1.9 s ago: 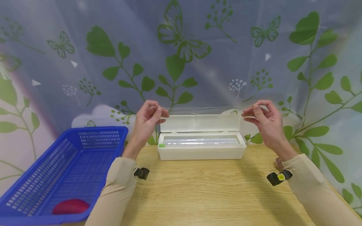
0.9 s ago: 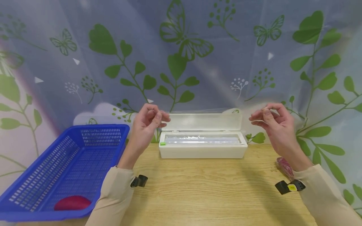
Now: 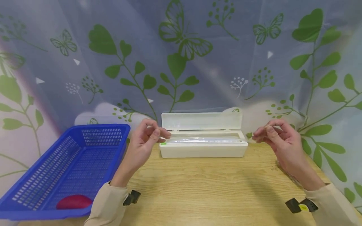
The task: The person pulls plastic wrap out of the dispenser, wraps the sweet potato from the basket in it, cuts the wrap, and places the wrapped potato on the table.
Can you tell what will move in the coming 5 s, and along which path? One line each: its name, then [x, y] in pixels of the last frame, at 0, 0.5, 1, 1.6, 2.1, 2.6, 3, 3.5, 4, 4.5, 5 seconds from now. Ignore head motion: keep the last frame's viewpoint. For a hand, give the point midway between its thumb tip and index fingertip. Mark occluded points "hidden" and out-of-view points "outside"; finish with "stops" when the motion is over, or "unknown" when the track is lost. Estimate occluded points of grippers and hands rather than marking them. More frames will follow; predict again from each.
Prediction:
clear plastic wrap sheet: [208, 135] [208, 133] [208, 133] [210, 143] [208, 158] [207, 162] [207, 169] [206, 177] [205, 179] stops
left hand: [160, 130] [161, 125] [161, 124] [163, 139] [167, 160] [171, 163] [174, 181] [169, 200] [168, 205] [170, 201] [165, 194]
right hand: [262, 129] [265, 126] [267, 125] [269, 139] [261, 158] [253, 164] [252, 179] [252, 201] [254, 206] [245, 185] [241, 191]

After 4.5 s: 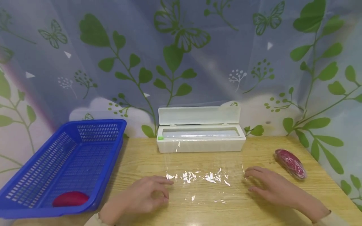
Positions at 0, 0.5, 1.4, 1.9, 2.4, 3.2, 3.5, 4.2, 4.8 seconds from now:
red sweet potato: [71, 200] [71, 200] [71, 200] [71, 200] [71, 200] [72, 188] [71, 186] [71, 163] [78, 152]
left hand: [168, 196] [162, 190] [141, 174] [116, 169] [95, 178] [81, 184] [79, 181] [81, 160] [92, 148]
right hand: [243, 180] [239, 186] stops

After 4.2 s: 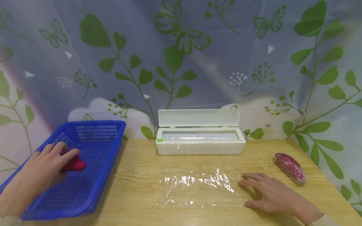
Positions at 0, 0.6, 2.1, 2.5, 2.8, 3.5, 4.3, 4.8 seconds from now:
red sweet potato: [69, 164] [76, 153] [133, 149] [149, 151] [159, 150] [191, 159] [204, 176] [206, 177]
left hand: [79, 161] [90, 150] [139, 147] [154, 148] [163, 147] [192, 157] [203, 173] [205, 173]

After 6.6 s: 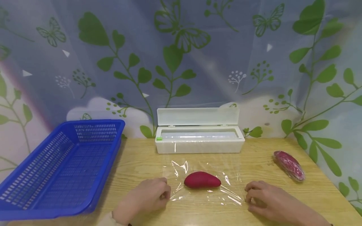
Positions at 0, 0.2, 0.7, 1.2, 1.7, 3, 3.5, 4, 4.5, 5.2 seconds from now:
red sweet potato: [202, 180] [202, 180] [202, 180] [202, 180] [202, 180] [200, 178] [201, 170] [202, 173] [202, 171] [202, 166]
clear plastic wrap sheet: [203, 175] [203, 173] [203, 170] [203, 168] [203, 166] [204, 167] [202, 163] [199, 164] [201, 163] [202, 162]
left hand: [167, 195] [166, 190] [166, 186] [166, 180] [166, 169] [168, 166] [167, 163] [165, 160] [196, 170] [199, 162]
right hand: [243, 202] [241, 202] [243, 194] [243, 182] [240, 175] [209, 187] [206, 173] [206, 172] [205, 170] [205, 165]

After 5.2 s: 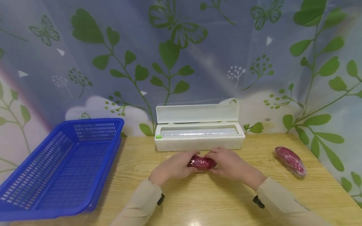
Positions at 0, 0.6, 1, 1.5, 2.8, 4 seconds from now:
red sweet potato: [202, 163] [200, 158] [199, 157] [198, 157] [194, 159] [194, 159]
clear plastic wrap sheet: [201, 159] [199, 157] [197, 155] [195, 155] [187, 156] [187, 156]
left hand: [198, 160] [194, 155] [194, 152] [193, 152] [167, 135] [164, 133]
right hand: [205, 162] [204, 157] [203, 154] [202, 156] [182, 137] [162, 136]

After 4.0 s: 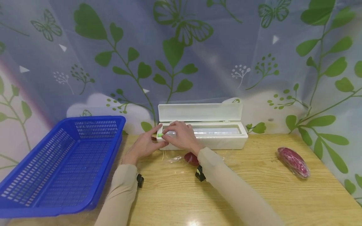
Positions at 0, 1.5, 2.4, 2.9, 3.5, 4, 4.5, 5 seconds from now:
green slide cutter: [161, 136] [167, 136] [179, 136] [200, 135] [202, 135] [203, 135] [223, 134] [225, 134]
right hand: [164, 135] [169, 136] [182, 136] [200, 136] [203, 135] [204, 135] [221, 135] [225, 135]

